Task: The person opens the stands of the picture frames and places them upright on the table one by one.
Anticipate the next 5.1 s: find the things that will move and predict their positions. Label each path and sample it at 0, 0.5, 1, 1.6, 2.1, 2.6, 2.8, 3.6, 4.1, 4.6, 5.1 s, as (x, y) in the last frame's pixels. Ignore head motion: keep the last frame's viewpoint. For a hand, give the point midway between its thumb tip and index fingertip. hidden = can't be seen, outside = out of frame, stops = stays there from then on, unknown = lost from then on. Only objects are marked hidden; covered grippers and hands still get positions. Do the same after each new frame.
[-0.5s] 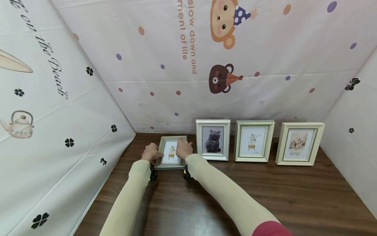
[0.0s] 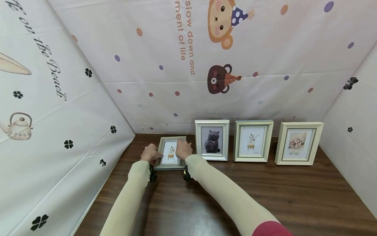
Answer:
grey-green picture frame with potted plant print: (171, 153) (170, 152) (168, 150) (167, 142) (167, 142) (169, 140) (170, 140) (174, 141) (173, 140) (175, 141) (176, 141)
left hand: (161, 157) (159, 157) (155, 152) (154, 144) (154, 143) (156, 142) (159, 143) (165, 144) (164, 143) (166, 143) (168, 143)
right hand: (179, 147) (177, 146) (178, 141) (181, 133) (182, 132) (183, 130) (183, 130) (184, 131) (184, 126) (168, 117) (164, 121)

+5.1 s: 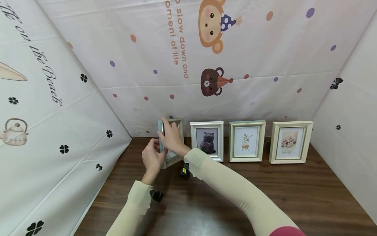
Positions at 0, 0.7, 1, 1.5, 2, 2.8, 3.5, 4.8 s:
grey-green picture frame with potted plant print: (171, 143) (173, 143) (174, 143) (174, 143) (177, 143) (179, 143) (180, 143) (170, 144)
left hand: (164, 145) (166, 145) (164, 142) (167, 143) (174, 147) (174, 150) (167, 150) (167, 148)
right hand: (159, 124) (162, 123) (164, 122) (166, 122) (167, 125) (169, 126) (170, 126) (162, 125)

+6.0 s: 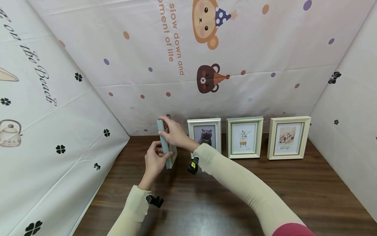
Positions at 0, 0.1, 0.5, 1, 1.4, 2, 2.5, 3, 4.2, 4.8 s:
left hand: (168, 148) (168, 148) (166, 147) (155, 148) (154, 149) (151, 147) (154, 144) (156, 143) stops
right hand: (158, 125) (158, 125) (157, 123) (169, 123) (172, 127) (174, 130) (172, 138) (173, 140) (175, 145) (175, 144)

